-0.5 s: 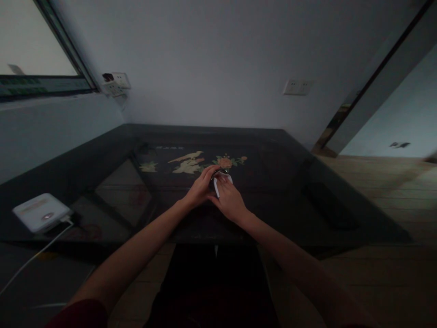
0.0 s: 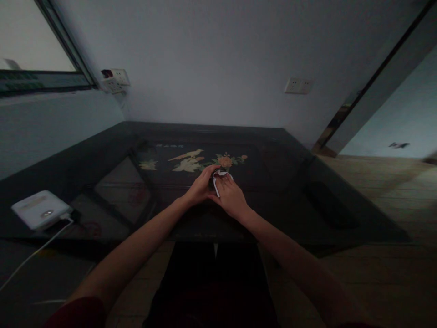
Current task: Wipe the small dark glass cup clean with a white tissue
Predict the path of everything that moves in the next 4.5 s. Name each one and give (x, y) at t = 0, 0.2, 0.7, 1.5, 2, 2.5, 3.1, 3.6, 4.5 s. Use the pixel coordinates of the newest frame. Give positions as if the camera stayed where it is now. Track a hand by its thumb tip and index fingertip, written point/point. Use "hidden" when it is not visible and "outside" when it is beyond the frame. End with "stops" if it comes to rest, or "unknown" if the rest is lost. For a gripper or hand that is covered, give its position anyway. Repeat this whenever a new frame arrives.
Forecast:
white tissue: (221, 181) (223, 180) (221, 184) (221, 183) (228, 174) (242, 169) (227, 163) (225, 165) (212, 154)
left hand: (217, 190)/(220, 167) (214, 187)/(220, 166) (210, 186)/(221, 168) (212, 188)/(220, 168) (220, 193)/(220, 168) (221, 189)/(216, 164) (220, 195)/(219, 168) (220, 187)/(215, 164) (220, 185)/(211, 159)
right hand: (209, 194)/(211, 178) (210, 193)/(214, 177) (215, 190)/(213, 188) (224, 190)/(212, 186) (231, 181)/(221, 180) (241, 169)/(240, 163) (229, 167)/(229, 163) (233, 164)/(238, 156) (210, 184)/(220, 161)

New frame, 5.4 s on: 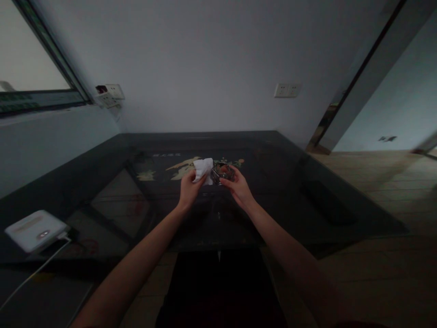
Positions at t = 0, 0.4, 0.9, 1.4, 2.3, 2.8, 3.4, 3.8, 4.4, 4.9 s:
white tissue: (203, 169) (207, 172) (217, 174) (210, 170) (219, 168) (209, 162) (215, 162) (215, 163) (215, 166) (217, 167)
left hand: (207, 175)/(205, 172) (214, 182)/(209, 166) (223, 190)/(220, 168) (215, 183)/(209, 164) (217, 169)/(216, 159) (207, 166)/(213, 163) (213, 168)/(217, 162) unknown

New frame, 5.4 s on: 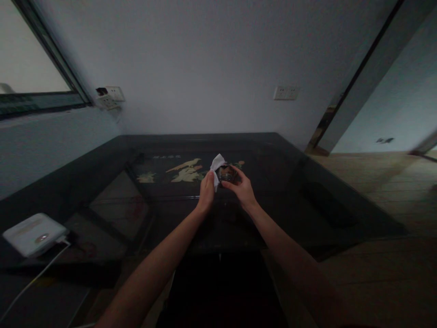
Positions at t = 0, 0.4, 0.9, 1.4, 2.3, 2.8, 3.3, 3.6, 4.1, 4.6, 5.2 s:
right hand: (223, 182)/(230, 166) (229, 177)/(234, 165) (230, 176)/(234, 165) (228, 177)/(231, 168) (229, 178)/(226, 171) (225, 181)/(225, 171) (220, 186)/(226, 168) (224, 181)/(228, 168) (223, 182)/(230, 168) (232, 173)/(235, 166) (226, 179)/(235, 163)

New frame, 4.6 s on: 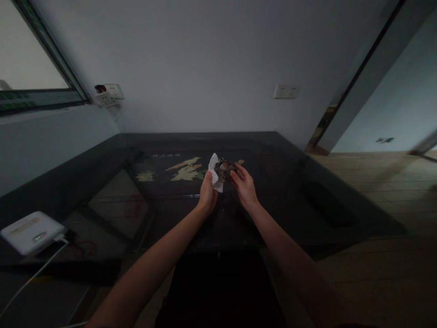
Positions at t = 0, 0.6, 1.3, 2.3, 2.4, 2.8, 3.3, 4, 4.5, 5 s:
white tissue: (215, 172) (216, 173) (227, 167) (228, 166) (225, 168) (224, 167) (225, 167) (227, 168) (216, 167) (215, 168)
left hand: (210, 172)/(216, 166) (210, 172)/(216, 167) (226, 183)/(224, 163) (225, 183)/(228, 164) (220, 179)/(223, 161) (223, 179)/(223, 161) (221, 180)/(219, 161) (228, 182)/(233, 167) (210, 171)/(214, 159) (212, 173)/(211, 161)
right hand: (232, 172)/(234, 165) (226, 178)/(234, 161) (238, 176)/(230, 168) (237, 177)/(228, 174) (238, 177)/(225, 173) (233, 177)/(223, 173) (235, 175)/(222, 172) (228, 178)/(224, 174) (230, 178)/(223, 170) (230, 173)/(229, 167)

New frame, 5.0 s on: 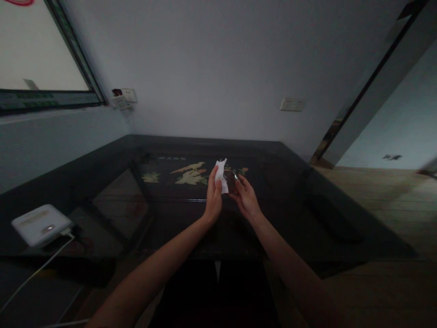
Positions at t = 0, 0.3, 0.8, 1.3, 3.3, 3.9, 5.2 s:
white tissue: (221, 175) (224, 176) (240, 178) (242, 179) (240, 174) stops
left hand: (218, 179)/(217, 167) (222, 182)/(219, 167) (237, 194)/(243, 177) (239, 197)/(248, 182) (236, 190)/(243, 172) (234, 189)/(235, 171) (236, 192)/(242, 175)
right hand: (235, 181)/(235, 174) (231, 184)/(230, 173) (243, 180)/(239, 175) (241, 182)/(233, 177) (238, 180)/(232, 176) (249, 176)/(240, 173) (247, 178)/(241, 176)

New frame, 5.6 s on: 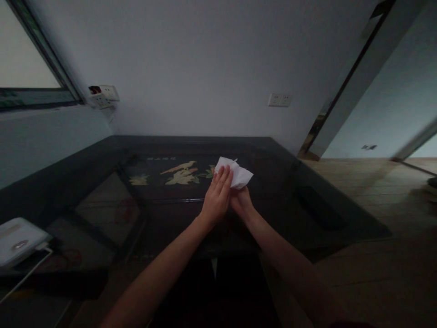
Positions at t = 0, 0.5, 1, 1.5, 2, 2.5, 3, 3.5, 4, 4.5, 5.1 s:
white tissue: (235, 174) (215, 173) (216, 175) (222, 174) (220, 172) (232, 175) (234, 175) (216, 172) (218, 175) (216, 172) (218, 177)
left hand: (230, 190)/(234, 173) (212, 177)/(215, 165) (213, 178)/(214, 168) (218, 183)/(217, 167) (217, 181)/(216, 164) (226, 188)/(233, 172) (226, 189)/(231, 171) (215, 176)/(218, 166) (215, 177)/(220, 171) (213, 175)/(218, 171) (215, 179)/(217, 170)

